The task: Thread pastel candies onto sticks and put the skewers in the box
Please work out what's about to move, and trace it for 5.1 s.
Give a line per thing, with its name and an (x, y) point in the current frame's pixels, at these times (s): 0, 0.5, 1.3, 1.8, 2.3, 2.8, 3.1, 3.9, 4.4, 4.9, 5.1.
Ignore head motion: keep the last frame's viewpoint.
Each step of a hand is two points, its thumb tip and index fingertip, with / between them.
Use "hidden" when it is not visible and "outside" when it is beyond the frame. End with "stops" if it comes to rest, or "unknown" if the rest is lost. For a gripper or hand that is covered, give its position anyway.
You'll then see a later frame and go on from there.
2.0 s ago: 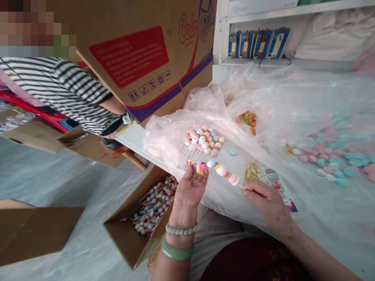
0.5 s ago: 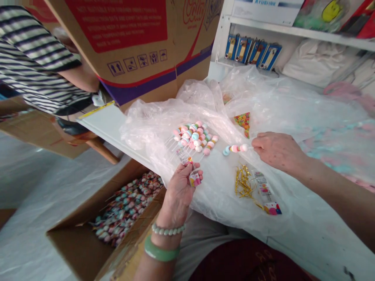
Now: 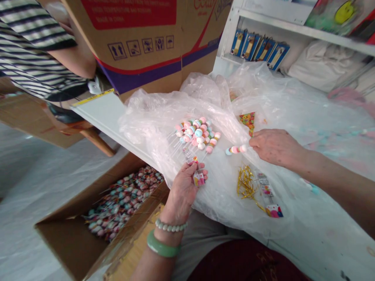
pastel candy skewer: (237, 150) (230, 146) (247, 151) (241, 163) (240, 169) (258, 161) (260, 161) (248, 171) (242, 176) (237, 173) (236, 177)
clear printed candy wrapper: (199, 174) (198, 175) (205, 152) (219, 153) (227, 153) (229, 143) (230, 140) (225, 160) (226, 166) (216, 165) (217, 167)
left hand: (197, 164)/(197, 163) (199, 164)/(198, 164) (223, 158)/(216, 162) (233, 147)/(233, 149) (242, 154)/(240, 160) unknown
right hand: (259, 146)/(257, 153) (227, 131)/(235, 135) (265, 161)/(268, 164) (255, 177)/(255, 182) (251, 181)/(253, 188) (267, 176)/(267, 182) (270, 178)/(270, 185) (258, 188)/(258, 197) (252, 190)/(255, 200) (248, 187)/(251, 197) (248, 191)/(249, 201)

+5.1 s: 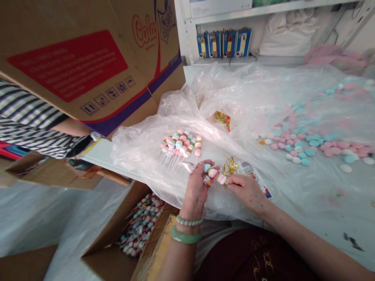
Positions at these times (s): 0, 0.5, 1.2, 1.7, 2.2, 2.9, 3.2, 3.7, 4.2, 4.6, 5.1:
pastel candy skewer: (216, 175) (214, 173) (208, 160) (215, 156) (204, 159) (208, 157) (222, 157) (217, 170) (216, 174) (218, 176) (221, 171)
clear printed candy wrapper: (196, 172) (196, 172) (201, 169) (209, 170) (201, 169) (206, 169) (196, 166) (193, 163) (193, 166) (194, 168) (198, 166)
left hand: (204, 161)/(208, 161) (204, 162)/(205, 160) (207, 161)/(210, 161) (207, 166)/(208, 165) (206, 163)/(207, 164) (206, 164)/(207, 166) (191, 165)/(192, 165) (188, 163)/(191, 161) (188, 163)/(192, 161) (191, 166)/(195, 165) (197, 167)/(200, 168)
right hand: (229, 184)/(232, 193) (226, 182)/(227, 190) (215, 176)/(217, 179) (221, 170)/(224, 170) (213, 175)/(217, 178) (215, 170)/(219, 174) (230, 173)/(233, 179) (235, 179)/(228, 181) (231, 182)/(232, 189) (233, 185)/(236, 190) (235, 182)/(235, 186)

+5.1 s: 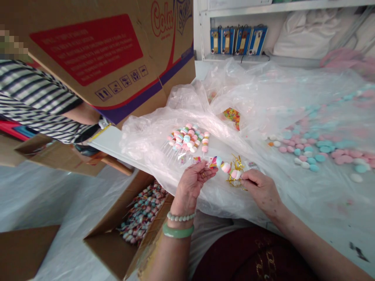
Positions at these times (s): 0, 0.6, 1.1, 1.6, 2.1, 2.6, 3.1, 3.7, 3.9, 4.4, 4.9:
pastel candy skewer: (229, 169) (224, 174) (226, 177) (225, 172) (225, 171) (224, 172) (224, 173) (224, 171) (223, 167) (219, 172) (219, 173)
left hand: (205, 163)/(207, 164) (201, 157)/(202, 159) (205, 163)/(207, 165) (205, 159)/(208, 162) (208, 161)/(212, 163) (206, 161)/(206, 161) (206, 159)/(211, 160) (214, 159)/(221, 163) (215, 159)/(221, 161) (206, 156)/(213, 158) (214, 163)/(213, 156)
right hand: (242, 180)/(241, 185) (240, 184)/(240, 189) (240, 186)/(243, 189) (239, 182)/(240, 188) (241, 181)/(238, 187) (236, 184)/(237, 190) (239, 181)/(237, 187) (238, 182)/(237, 189) (235, 181)/(233, 187) (232, 182)/(232, 189) (230, 184)/(232, 189)

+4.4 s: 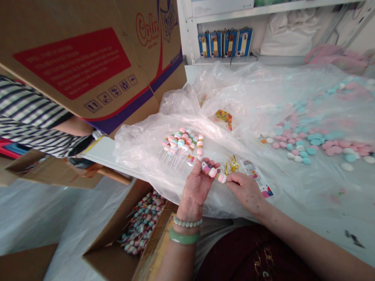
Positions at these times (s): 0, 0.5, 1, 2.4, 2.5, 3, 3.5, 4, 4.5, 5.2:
pastel candy skewer: (214, 173) (214, 175) (213, 174) (207, 173) stops
left hand: (200, 159)/(207, 160) (208, 165)/(208, 158) (199, 158)/(207, 164) (187, 159)/(196, 161) (188, 159)/(196, 161) (193, 159)/(201, 161) (193, 159)/(202, 162) (197, 159)/(207, 167) (188, 161)/(196, 160) (192, 160)/(203, 161)
right hand: (228, 182)/(229, 189) (226, 185)/(228, 189) (228, 184)/(224, 190) (225, 182)/(230, 189) (225, 184)/(229, 187) (224, 185)/(229, 187) (221, 186)/(225, 193) (220, 187)/(220, 188) (221, 187)/(220, 187) (218, 186)/(221, 190)

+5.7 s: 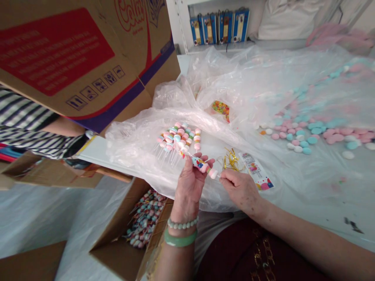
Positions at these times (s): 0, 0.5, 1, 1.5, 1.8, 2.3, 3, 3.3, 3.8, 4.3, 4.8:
clear printed candy wrapper: (190, 158) (189, 157) (187, 162) (190, 160) (190, 161) (188, 163) (186, 153) (186, 147) (180, 157) (189, 154) (196, 157)
left hand: (188, 155)/(201, 155) (190, 154)/(201, 153) (184, 154)/(194, 154) (192, 154)/(202, 159) (188, 155)/(201, 161) (193, 158)/(201, 163) (192, 158)/(198, 156) (200, 156)/(204, 156) (190, 161)/(199, 153) (201, 156)/(210, 157) (205, 156)/(208, 155)

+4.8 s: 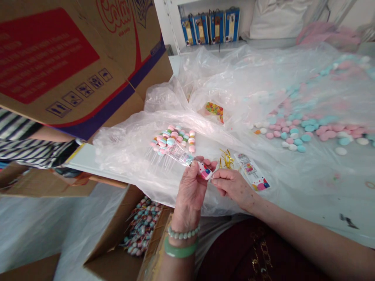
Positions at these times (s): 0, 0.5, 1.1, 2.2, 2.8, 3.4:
pastel candy skewer: (200, 167) (190, 159) (198, 156) (203, 161) (224, 154) (202, 162)
clear printed candy wrapper: (190, 162) (189, 158) (198, 156) (202, 160) (225, 152) (202, 160)
left hand: (199, 161)/(202, 159) (201, 161)/(205, 163) (219, 166)/(219, 174) (217, 172)/(220, 170) (221, 176)/(222, 179) (206, 173)/(207, 179)
right hand: (213, 181)/(216, 189) (215, 179)/(219, 186) (223, 172)/(215, 171) (221, 176)/(222, 178) (216, 162)/(222, 159) (243, 162)/(241, 165)

